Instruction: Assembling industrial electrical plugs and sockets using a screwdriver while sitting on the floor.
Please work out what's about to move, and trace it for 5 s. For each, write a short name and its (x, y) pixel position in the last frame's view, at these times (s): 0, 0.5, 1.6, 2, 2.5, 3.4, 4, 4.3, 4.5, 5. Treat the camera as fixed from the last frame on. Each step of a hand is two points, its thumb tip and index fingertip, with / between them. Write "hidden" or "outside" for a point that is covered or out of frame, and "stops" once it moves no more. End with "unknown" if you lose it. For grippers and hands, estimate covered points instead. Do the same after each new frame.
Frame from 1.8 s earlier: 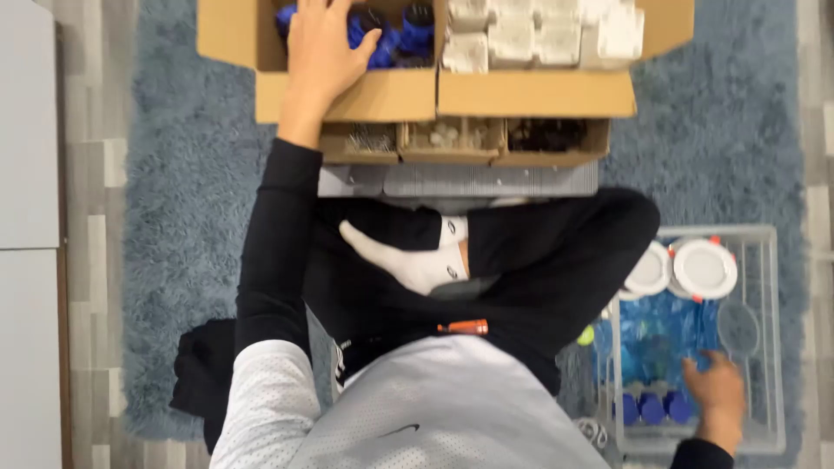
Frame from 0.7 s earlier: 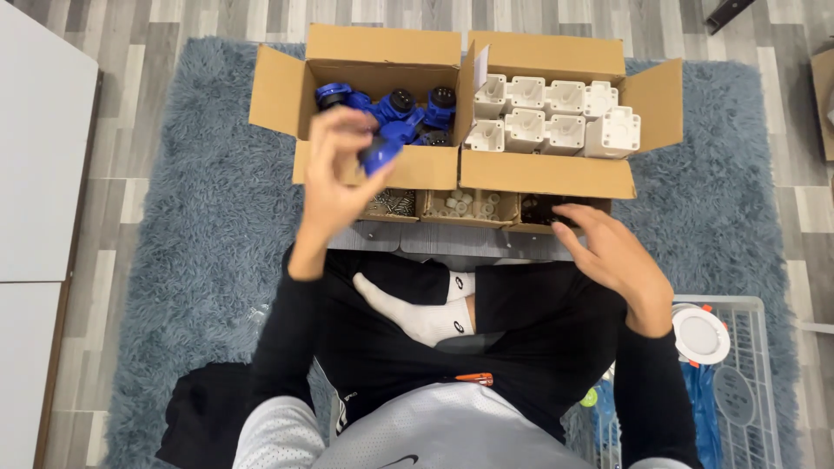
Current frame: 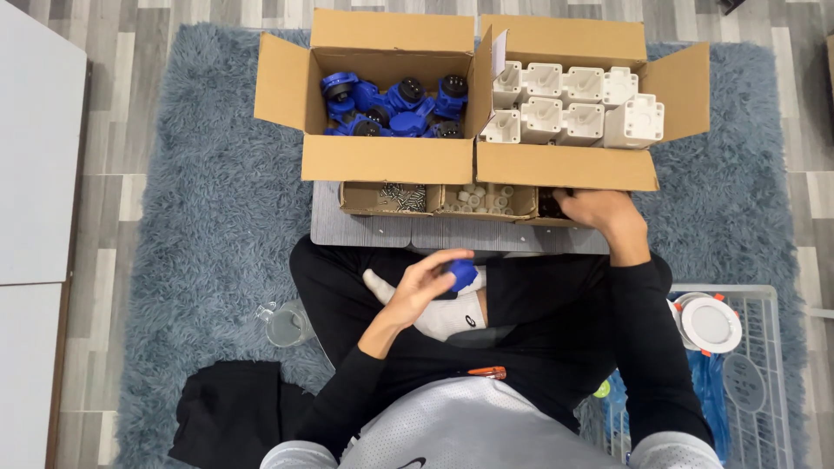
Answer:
blue socket with flip lid: (459, 275) (471, 261) (467, 250) (470, 248) (477, 237) (477, 237) (477, 237) (477, 237) (477, 237) (482, 248)
black rubber gasket: hidden hidden hidden hidden (518, 254) (482, 272) (488, 238) (488, 243) (483, 246) (482, 252)
left hand: (455, 278)/(467, 253) (473, 271)/(487, 266) (462, 269)/(476, 258) (462, 261)/(471, 250) (492, 274)/(495, 246) (467, 266)/(472, 267) (474, 257)/(480, 257) (471, 260)/(476, 260) stops
right hand: (551, 188)/(568, 187) (554, 200)/(578, 183) (554, 203)/(572, 190) (586, 189)/(580, 182) (543, 253)/(533, 250) (494, 272)/(495, 265) (499, 247)/(500, 238) (501, 244)/(502, 236) (486, 264)/(493, 248) (492, 261)/(490, 255)

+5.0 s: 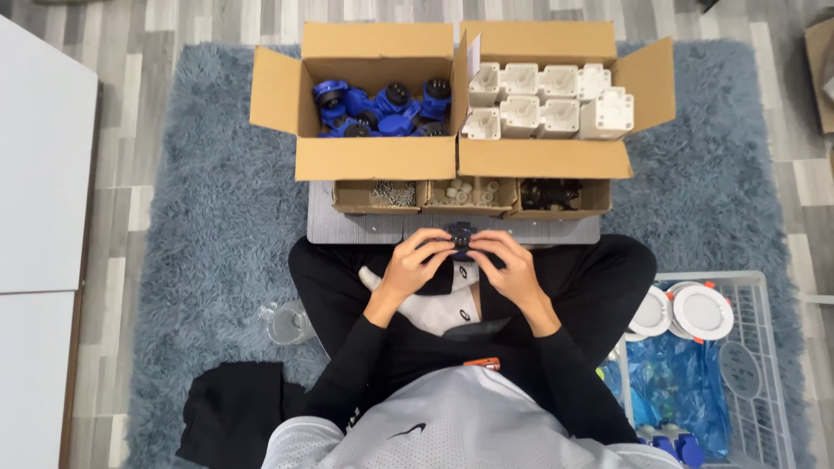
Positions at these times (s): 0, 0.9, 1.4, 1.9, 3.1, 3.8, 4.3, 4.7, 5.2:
blue socket with flip lid: (461, 240) (461, 231) (459, 230) (458, 237) (452, 242) (452, 243) (429, 258) (426, 252) (443, 271)
black rubber gasket: (461, 244) (461, 234) (459, 231) (458, 238) (452, 244) (452, 244) (429, 259) (426, 253) hidden
white socket housing: (607, 113) (607, 113) (607, 113) (607, 113) (607, 113) (607, 113) (600, 104) (584, 155) (472, 275)
left hand: (450, 247)/(453, 246) (450, 239)/(452, 236) (447, 237)/(451, 238) (445, 245)/(450, 246) (458, 258)/(442, 229) (456, 261)/(443, 225) (439, 276)/(423, 241) (418, 253)/(426, 230) (455, 293)/(444, 255)
right hand: (471, 252)/(469, 245) (473, 240)/(470, 238) (468, 236)/(467, 235) (467, 244)/(465, 244) (464, 254)/(464, 251) (467, 252)/(467, 246) (572, 104)/(614, 74) (580, 169)/(620, 140) (458, 301)/(466, 256)

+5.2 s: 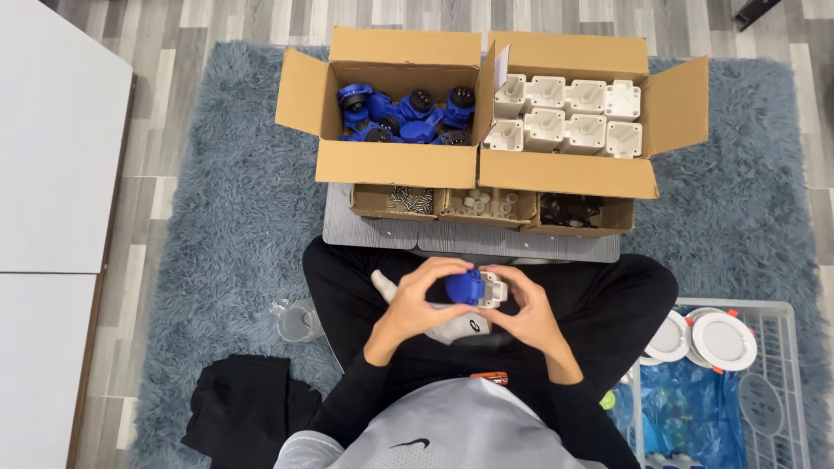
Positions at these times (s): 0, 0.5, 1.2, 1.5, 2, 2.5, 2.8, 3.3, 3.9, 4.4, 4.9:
blue socket with flip lid: (464, 287) (474, 293) (434, 285) (419, 285) (427, 289) (419, 283) (414, 277) (424, 278) (455, 294) (458, 296) (441, 253)
white socket housing: (491, 289) (494, 288) (449, 275) (441, 278) (444, 280) (437, 274) (434, 269) (437, 269) (455, 273) (462, 277) (448, 253)
small white threaded cap: hidden hidden hidden hidden hidden (486, 190) (469, 249) (454, 273) hidden hidden hidden
left hand: (474, 310)/(466, 271) (483, 314)/(480, 279) (451, 282)/(451, 253) (426, 272)/(437, 257) (438, 278)/(441, 263) (431, 269)/(436, 255) (424, 262)/(430, 250) (434, 265)/(435, 252) (481, 297)/(459, 259) (486, 303)/(472, 266) (452, 268)/(444, 233)
right hand: (475, 314)/(486, 270) (474, 309)/(485, 269) (457, 302)/(454, 253) (475, 214)/(487, 203) (459, 197)/(479, 198) (489, 199)/(476, 181) (476, 261)/(463, 244) (458, 279)/(452, 271) (477, 267)/(474, 278) (489, 266)/(467, 285) (495, 372)/(483, 372)

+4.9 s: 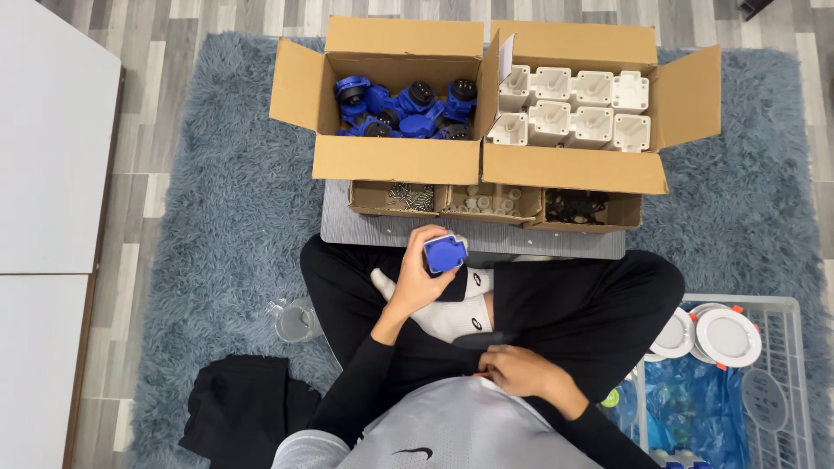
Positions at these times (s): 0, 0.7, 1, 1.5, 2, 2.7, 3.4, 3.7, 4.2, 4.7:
blue socket with flip lid: (443, 254) (456, 245) stops
white socket housing: (450, 254) (456, 249) stops
orange-handled screwdriver: (485, 374) (506, 324) (552, 249) (471, 210) (498, 207) (535, 206) (545, 206) (547, 216) (582, 199) (538, 180)
small metal screw: hidden hidden hidden hidden hidden (422, 196) (421, 200) (420, 209) (460, 234) (472, 219)
left hand: (453, 269)/(446, 233) (473, 257)/(452, 227) (475, 257)/(449, 224) (474, 260)/(455, 225) (438, 232)/(420, 207) (413, 197)/(418, 193) (419, 205)/(417, 201) (415, 207)/(414, 204) (465, 273)/(455, 234) (474, 256)/(452, 227)
right hand: (496, 373)/(485, 372) (513, 330)/(513, 314) (579, 256)/(605, 229) (476, 214)/(489, 198) (512, 209)/(530, 193) (559, 207)/(580, 196) (584, 207)/(598, 193) (569, 219)/(597, 201) (600, 201)/(671, 154) (542, 186)/(574, 140)

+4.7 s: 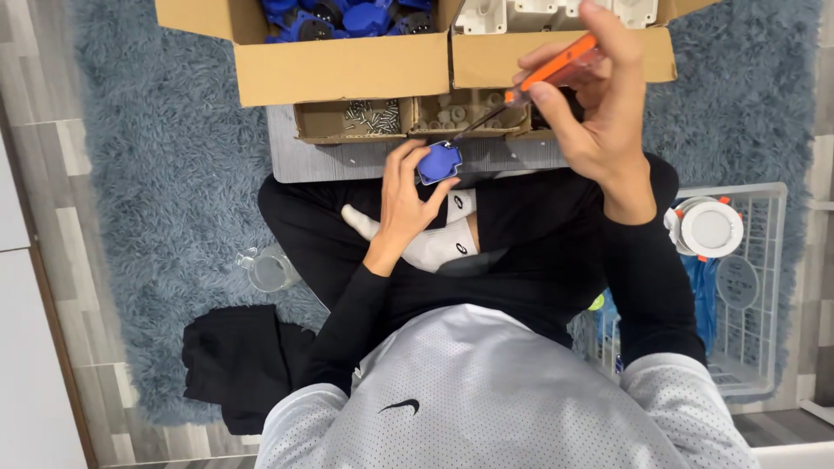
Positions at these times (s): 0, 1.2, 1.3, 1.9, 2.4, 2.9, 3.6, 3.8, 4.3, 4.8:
orange-handled screwdriver: (532, 83) (463, 116) (463, 117) (460, 120) (458, 111) (451, 119) (451, 126) (449, 115) (461, 142) (445, 127)
right hand: (536, 87)/(583, 14) (482, 125)/(440, 60) (483, 133)/(437, 67) (473, 135)/(422, 59) (416, 119)/(424, 57) (449, 136)/(416, 81) (454, 141)/(410, 77) (422, 122)/(417, 71) (472, 147)/(413, 99) (415, 128)/(409, 75)

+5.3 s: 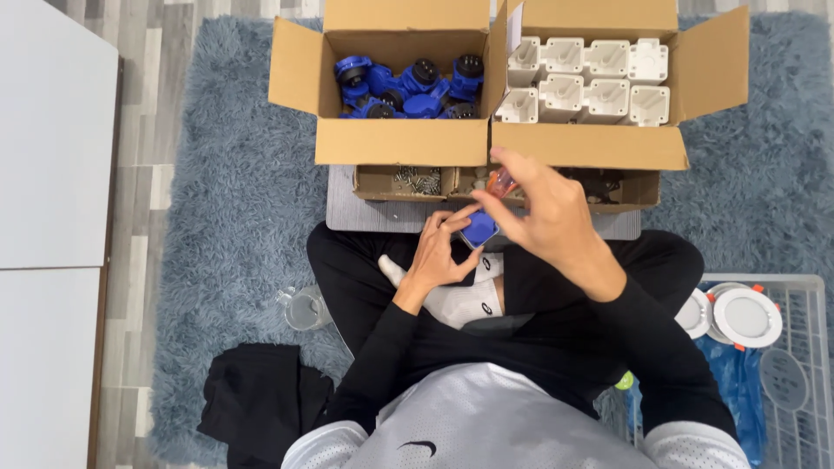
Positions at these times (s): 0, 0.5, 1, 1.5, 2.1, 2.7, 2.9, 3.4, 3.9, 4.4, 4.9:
orange-handled screwdriver: (498, 185) (513, 184) (464, 176) (522, 182) (540, 194) (546, 198) (545, 200) (541, 207) (574, 197) (543, 176) (507, 188)
small metal screw: hidden hidden hidden hidden (420, 183) (414, 191) (415, 193) (419, 203) (455, 226) (479, 211) (472, 217)
left hand: (480, 246)/(469, 222) (480, 241)/(462, 224) (487, 237)/(457, 217) (418, 182)/(402, 161) (414, 183)/(419, 177) (408, 195)/(410, 184) (407, 197)/(410, 188) (410, 205)/(416, 197) (446, 234)/(436, 208) (486, 251)/(466, 215) (485, 249)/(467, 220)
right hand: (476, 191)/(491, 145) (514, 192)/(550, 160) (458, 183)/(469, 168) (536, 191)/(565, 178) (557, 201)/(589, 190) (575, 204)/(608, 192) (569, 206)/(603, 197) (558, 217)/(595, 203) (595, 191)/(664, 154) (554, 174)/(583, 135) (507, 196)/(511, 152)

